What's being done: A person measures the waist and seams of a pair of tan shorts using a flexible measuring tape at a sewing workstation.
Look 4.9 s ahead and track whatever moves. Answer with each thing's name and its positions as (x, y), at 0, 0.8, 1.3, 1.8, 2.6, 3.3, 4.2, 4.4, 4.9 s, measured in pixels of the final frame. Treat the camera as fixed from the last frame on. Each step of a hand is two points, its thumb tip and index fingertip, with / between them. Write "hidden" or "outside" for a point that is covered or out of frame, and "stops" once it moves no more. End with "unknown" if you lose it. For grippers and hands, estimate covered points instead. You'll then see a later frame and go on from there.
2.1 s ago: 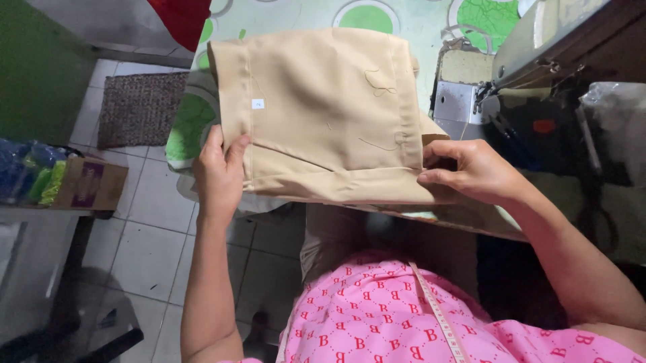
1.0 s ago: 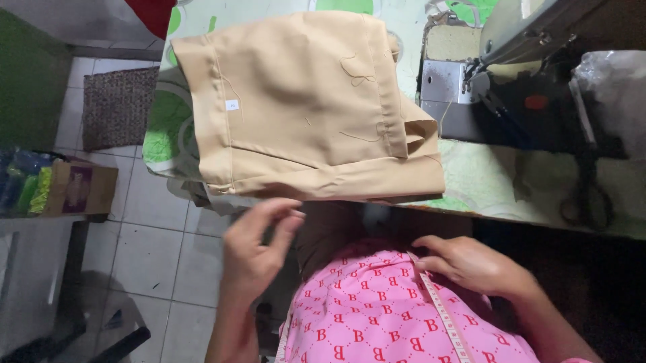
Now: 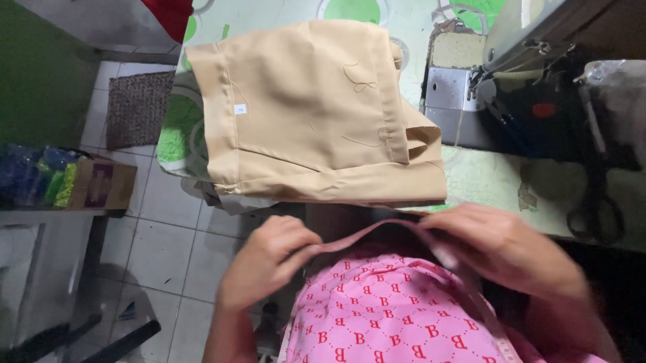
pink measuring tape: (389, 222) (360, 204) (353, 188) (353, 182) (365, 170) (364, 172) (369, 178) (364, 183) (361, 179)
left hand: (321, 250)/(319, 249) (261, 220)/(269, 221) (235, 204)/(230, 200) (220, 205)/(216, 206) (225, 187)/(220, 187) (226, 190)/(213, 187) (228, 192)/(220, 186) (232, 196)/(220, 189) (228, 197)/(228, 189)
right hand: (439, 249)/(424, 229) (416, 202)/(412, 197) (428, 182)/(420, 176) (433, 168)/(422, 171) (428, 168)/(425, 165) (423, 172)/(421, 161) (429, 171)/(431, 171) (438, 173)/(440, 169) (440, 169)/(439, 167)

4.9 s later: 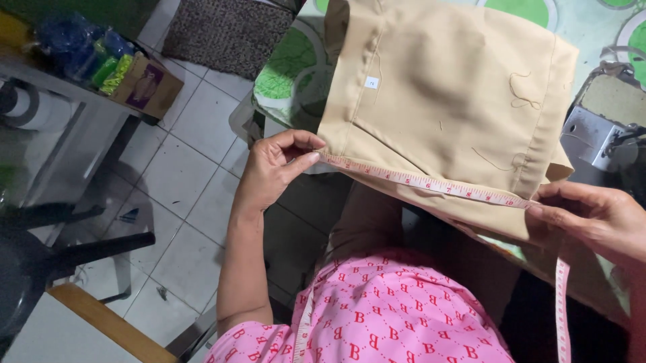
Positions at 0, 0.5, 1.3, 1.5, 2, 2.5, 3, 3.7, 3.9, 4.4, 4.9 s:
tan shorts: (442, 116) (442, 116) (442, 116) (442, 116) (447, 93) (452, 93) (432, 92) (438, 94) (454, 98) (461, 99) (438, 99)
pink measuring tape: (464, 192) (463, 189) (495, 284) outside stops
left hand: (320, 155)/(323, 148) (317, 151)/(319, 141) (372, 132)/(374, 125) (516, 163)/(533, 159) (534, 173)/(526, 167) (526, 171)/(523, 166) (523, 179)/(516, 174) (524, 185)/(518, 181) (538, 196)/(526, 187) (557, 198)/(535, 197) (500, 206)/(541, 144)
right hand: (532, 211)/(529, 208) (528, 209)/(523, 209) (557, 303)/(545, 281) (560, 233)/(565, 207) (537, 211)/(536, 214) (552, 213)/(548, 217) (545, 198)/(545, 192) (529, 216)/(534, 206) (528, 231)/(524, 223) (520, 241)/(516, 234) (511, 234)/(525, 207)

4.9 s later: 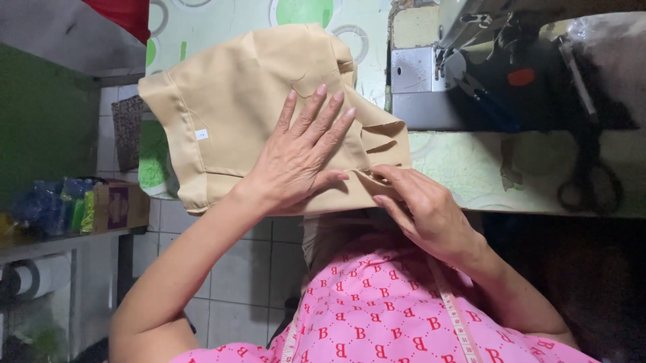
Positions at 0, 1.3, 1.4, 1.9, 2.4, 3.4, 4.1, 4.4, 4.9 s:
tan shorts: (260, 119) (270, 121) (270, 121) (272, 119) (266, 120) (211, 138) (211, 140) (212, 138) (221, 131)
left hand: (354, 178)/(354, 110) (367, 163)/(363, 163) (364, 165)/(361, 164) (373, 178)/(373, 172) (376, 186)/(377, 173) (325, 150)/(342, 154) (328, 157)/(340, 163) (335, 160)/(347, 149) (334, 170)/(347, 149)
right hand: (375, 197)/(371, 168) (397, 171)/(390, 164) (396, 171)/(390, 164) (397, 168)/(395, 156) (394, 179)/(393, 164) (375, 178)/(361, 172) (368, 204)/(346, 197) (378, 199)/(348, 193) (383, 185)/(368, 183)

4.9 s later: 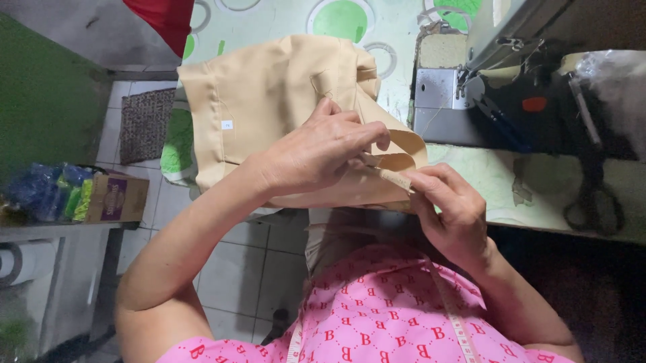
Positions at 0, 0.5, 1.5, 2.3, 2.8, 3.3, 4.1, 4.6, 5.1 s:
tan shorts: (285, 109) (284, 114) (260, 106) (266, 61) (293, 98) (280, 76) (263, 100) (276, 112) (284, 116)
left hand: (362, 167)/(379, 147) (372, 161)/(383, 134) (350, 142)/(370, 99) outside (269, 90)/(248, 63) (331, 126)/(323, 118) (297, 148)/(300, 144) (307, 180)/(315, 169) (318, 191)/(324, 184)
right hand: (410, 184)/(397, 181) (411, 161)/(415, 146) (398, 163)/(397, 138) outside (357, 78)/(355, 44) (351, 126)/(336, 120) (336, 131)/(306, 105) (342, 131)/(336, 131) (366, 119)/(361, 126)

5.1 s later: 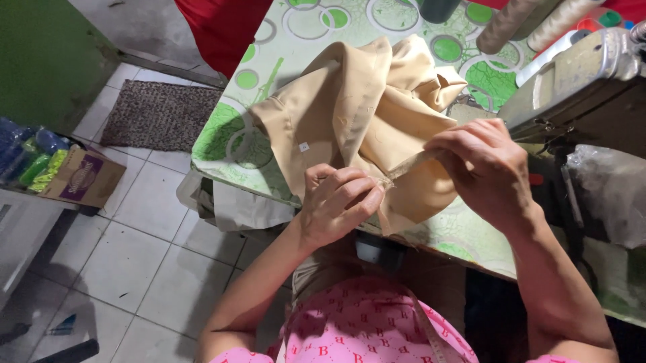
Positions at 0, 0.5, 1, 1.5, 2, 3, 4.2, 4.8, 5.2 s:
tan shorts: (363, 126) (370, 129) (375, 126) (371, 128) (374, 122) (392, 113) (339, 29) (343, 80) (332, 78)
left hand: (380, 198)/(384, 194) (384, 193)/(387, 198) (388, 200)/(391, 203) (392, 204)/(398, 203) (407, 179)/(416, 176) (413, 173)/(412, 155) unknown
right hand: (433, 146)/(428, 151) (459, 183)/(449, 188) (459, 191)/(447, 187) (436, 189)/(447, 155) (462, 166)/(471, 151) (432, 214)/(424, 180) (475, 76)/(463, 62) (468, 122)/(447, 114) (375, 104)/(396, 59)

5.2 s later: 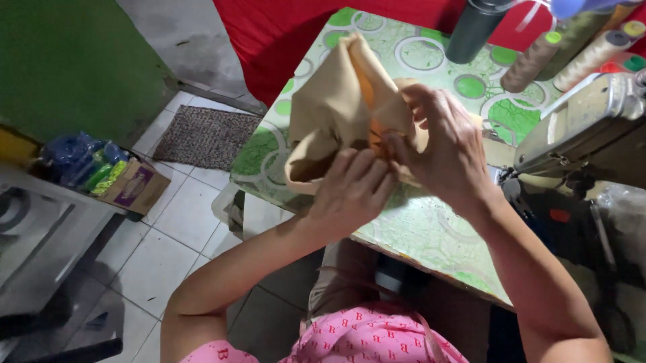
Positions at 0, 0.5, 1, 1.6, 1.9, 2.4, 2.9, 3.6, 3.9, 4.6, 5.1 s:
tan shorts: (353, 111) (367, 120) (363, 133) (322, 127) (323, 128) (341, 10) (358, 123) (358, 132) (355, 131) stops
left hand: (383, 167)/(385, 166) (393, 186)/(379, 171) (361, 183)/(364, 180) (272, 70)/(279, 74) (279, 60)/(280, 61) outside (355, 195)/(353, 192) (366, 204)/(365, 204) (387, 188)/(394, 177) (388, 188)/(386, 185) (388, 176)/(389, 180)
right hand: (390, 134)/(409, 98) (417, 116)/(423, 65) (376, 49)/(362, 49) (442, 30)/(443, 18) (437, 43)/(438, 41) (469, 19)/(468, 9) (459, 187)/(456, 172) (457, 197)/(451, 186) (440, 195)/(429, 183) (425, 186)/(427, 179) (426, 177)/(419, 173)

